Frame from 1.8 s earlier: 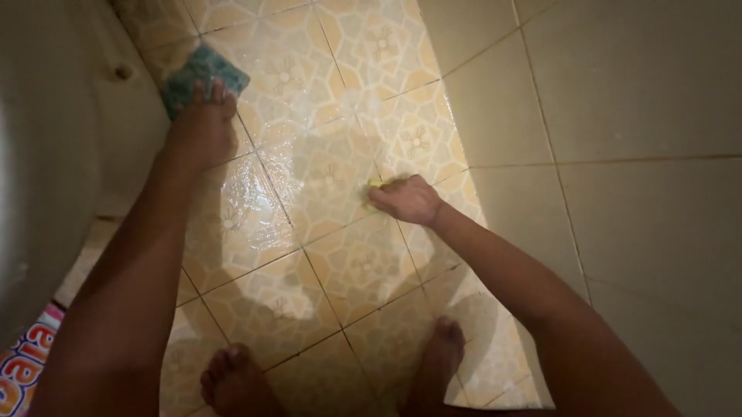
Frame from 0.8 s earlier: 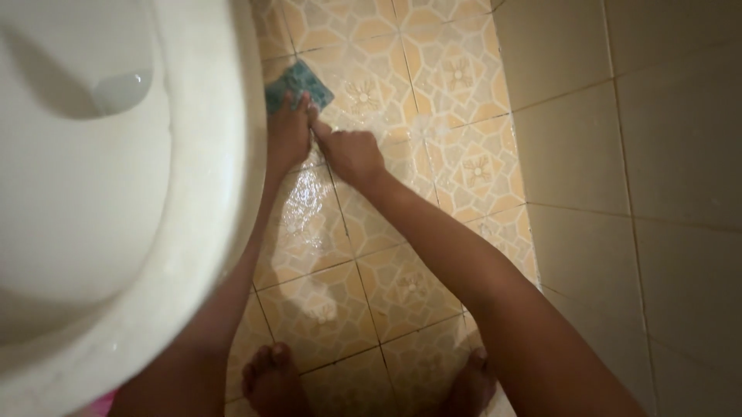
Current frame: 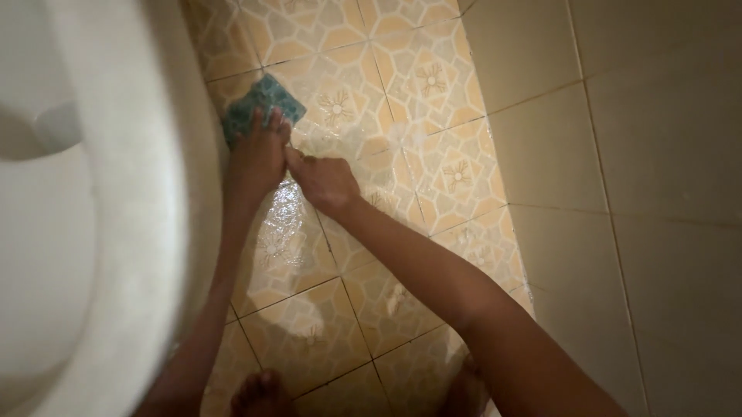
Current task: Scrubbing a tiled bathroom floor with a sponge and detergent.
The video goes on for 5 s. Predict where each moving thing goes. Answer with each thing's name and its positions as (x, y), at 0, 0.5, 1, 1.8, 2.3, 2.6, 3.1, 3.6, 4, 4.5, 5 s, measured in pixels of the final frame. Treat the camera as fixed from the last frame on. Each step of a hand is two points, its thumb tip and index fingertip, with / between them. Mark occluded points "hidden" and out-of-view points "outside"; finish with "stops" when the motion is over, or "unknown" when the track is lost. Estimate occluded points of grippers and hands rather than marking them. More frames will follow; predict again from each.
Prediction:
green scouring pad: (263, 110) (262, 111) (263, 110) (266, 109) (265, 109) (266, 108) (274, 119) (301, 168) (304, 173) (306, 178) (330, 228)
small yellow scrub brush: (388, 204) (430, 155) (346, 268) (359, 235) (319, 153) (320, 143) (384, 317) (338, 230) (379, 229) (367, 209) (379, 211)
left hand: (282, 145)/(285, 122) (275, 154)/(285, 124) (276, 145)/(285, 122) (273, 157)/(287, 125) (275, 157)/(285, 124) (276, 148)/(288, 124) (285, 173)/(297, 131) (307, 214)/(322, 181) (315, 216)/(327, 187) (318, 222)/(329, 190) (347, 271)/(352, 230)
right hand: (293, 168)/(294, 159) (433, 146)/(445, 133) (343, 289)/(331, 274) (346, 255)/(344, 236) (319, 150)/(320, 137) (321, 135)/(325, 127) (380, 340)/(373, 324) (328, 235)/(333, 227) (378, 230)/(384, 215) (364, 201)/(371, 194) (379, 205)/(380, 186)

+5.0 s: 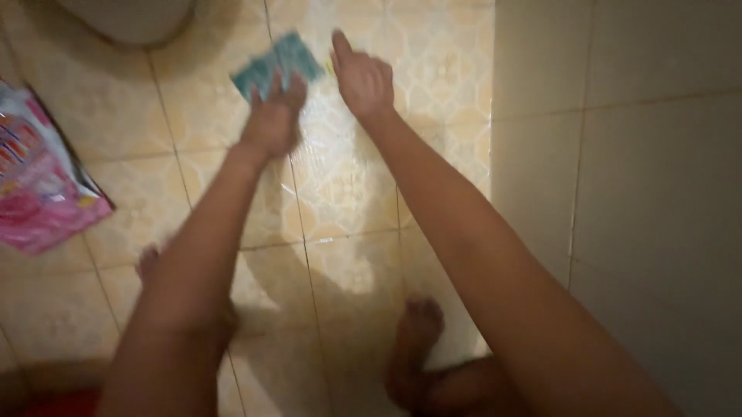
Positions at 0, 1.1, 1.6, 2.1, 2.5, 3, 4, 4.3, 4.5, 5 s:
green scouring pad: (276, 68) (227, 164) (241, 182) (218, 115) (230, 141) (230, 149) stops
small yellow scrub brush: (333, 65) (318, 168) (300, 240) (258, 118) (331, 220) (329, 209) (324, 188) (325, 154) (333, 167) (350, 197)
left hand: (287, 125)/(301, 82) (235, 206)/(255, 170) (246, 222)/(264, 190) (239, 174)/(252, 129) (245, 197)/(257, 153) (243, 203)/(258, 160) (247, 204)/(259, 160) (246, 209)/(256, 163) (243, 208)/(256, 163) (245, 202)/(256, 160)
right hand: (332, 55)/(338, 34) (319, 162)/(326, 139) (293, 247)/(291, 235) (255, 114)/(263, 105) (315, 231)/(321, 223) (327, 153)/(331, 140) (312, 198)/(313, 179) (323, 151)/(332, 131) (307, 195)/(302, 177) (345, 196)/(357, 188)

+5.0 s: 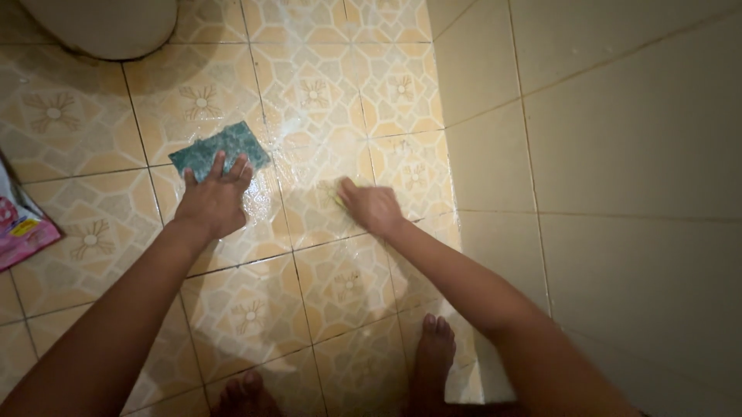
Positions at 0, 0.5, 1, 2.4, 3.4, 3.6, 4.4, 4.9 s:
green scouring pad: (218, 155) (220, 153) (222, 152) (226, 156) (238, 162) (238, 171) (232, 165) (233, 171)
small yellow scrub brush: (343, 197) (334, 174) (355, 214) (351, 235) (378, 227) (355, 230) (354, 191) (365, 183)
left hand: (236, 210)/(248, 166) (237, 210)/(250, 167) (238, 206)/(250, 165) (247, 210)/(255, 168) (255, 220)/(264, 176) (247, 224)/(263, 185) (247, 217)/(259, 179) (253, 223)/(260, 182)
right hand: (339, 195)/(349, 188) (330, 170)/(336, 158) (349, 212)/(361, 214) (346, 233)/(352, 221) (372, 238)/(377, 230) (342, 233)/(360, 249) (356, 199)/(352, 183) (370, 190)/(364, 165)

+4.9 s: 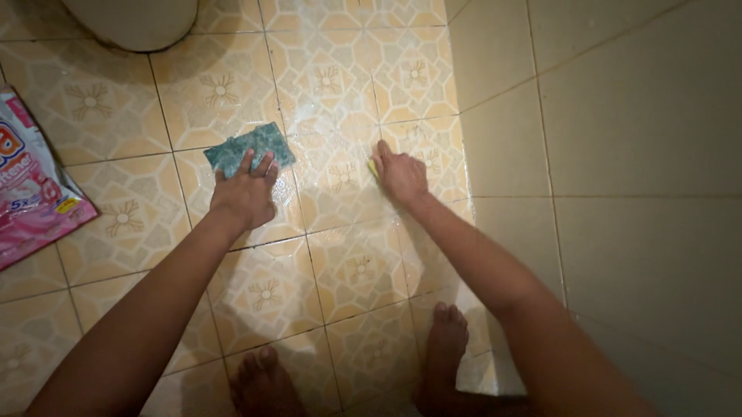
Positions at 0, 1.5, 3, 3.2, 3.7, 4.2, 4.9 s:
green scouring pad: (249, 153) (249, 154) (251, 150) (251, 151) (248, 147) (234, 129) (234, 121)
small yellow scrub brush: (377, 167) (381, 218) (334, 190) (321, 204) (313, 198) (305, 192) (311, 204)
left hand: (267, 203)/(274, 164) (268, 207)/(275, 165) (259, 189)/(278, 163) (259, 191)/(278, 163) (254, 184)/(277, 160) (244, 167)/(261, 140) (248, 159)/(263, 132)
right hand: (381, 174)/(376, 149) (378, 218)/(379, 206) (315, 205)/(317, 199) (314, 213)/(305, 200) (294, 173)/(289, 160) (298, 207)/(295, 199) (301, 221)/(291, 204)

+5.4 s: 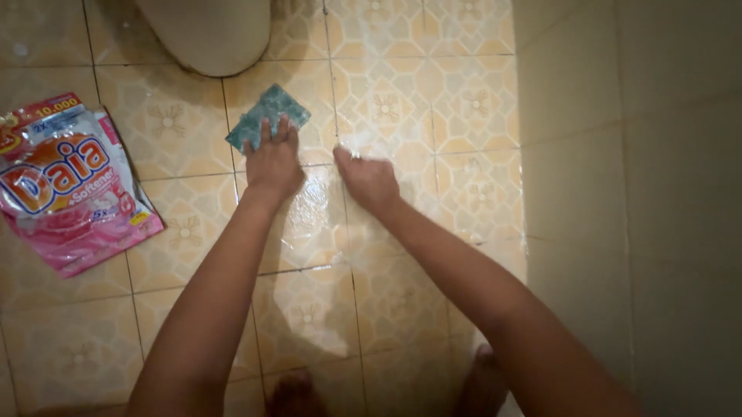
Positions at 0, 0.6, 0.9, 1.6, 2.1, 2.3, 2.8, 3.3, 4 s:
green scouring pad: (268, 120) (271, 78) (278, 108) (302, 191) (316, 196) (328, 186) (365, 94) (383, 73) (387, 64)
small yellow scrub brush: (342, 156) (321, 58) (334, 138) (398, 253) (443, 251) (436, 239) hidden hidden hidden
left hand: (294, 168)/(291, 125) (295, 135)/(299, 88) (304, 162)/(304, 114) (325, 229)/(325, 190) (327, 244)/(338, 201) (334, 231)/(348, 195) (369, 149)/(381, 112) (385, 127)/(394, 95) (386, 120)/(395, 89)
right hand: (343, 165)/(339, 153) (320, 47)/(324, 39) (333, 140)/(327, 128) (400, 248)/(411, 228) (445, 247)/(448, 241) (442, 233)/(444, 232) (442, 155)/(442, 157) (443, 145)/(442, 142) (432, 144)/(440, 136)

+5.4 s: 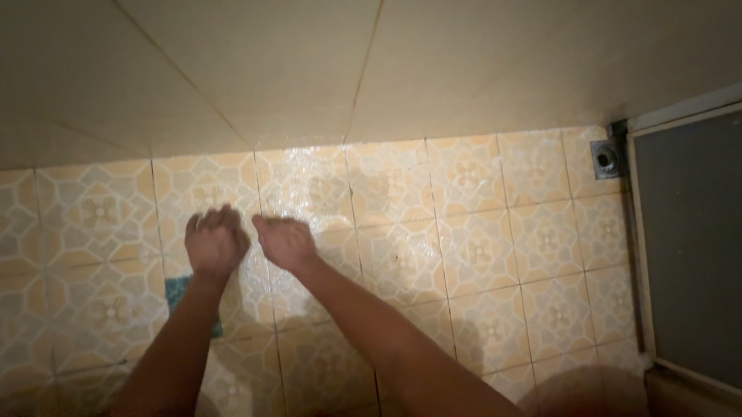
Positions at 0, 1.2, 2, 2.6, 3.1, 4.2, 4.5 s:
green scouring pad: (192, 307) (200, 316) (361, 219) (331, 195) (324, 197) (334, 193) (332, 198)
small yellow scrub brush: (272, 221) (319, 284) (417, 234) (412, 243) (428, 217) (356, 234) (445, 240)
left hand: (234, 227)/(233, 214) (232, 293)/(212, 284) (361, 256)/(382, 228) (329, 219)/(352, 197) (322, 219)/(347, 197) (328, 218)/(355, 201) (329, 230)/(353, 209)
right hand: (265, 233)/(264, 229) (312, 294)/(309, 284) (418, 242)/(423, 229) (417, 244)/(423, 227) (428, 221)/(430, 204) (353, 247)/(348, 222) (449, 237)/(455, 232)

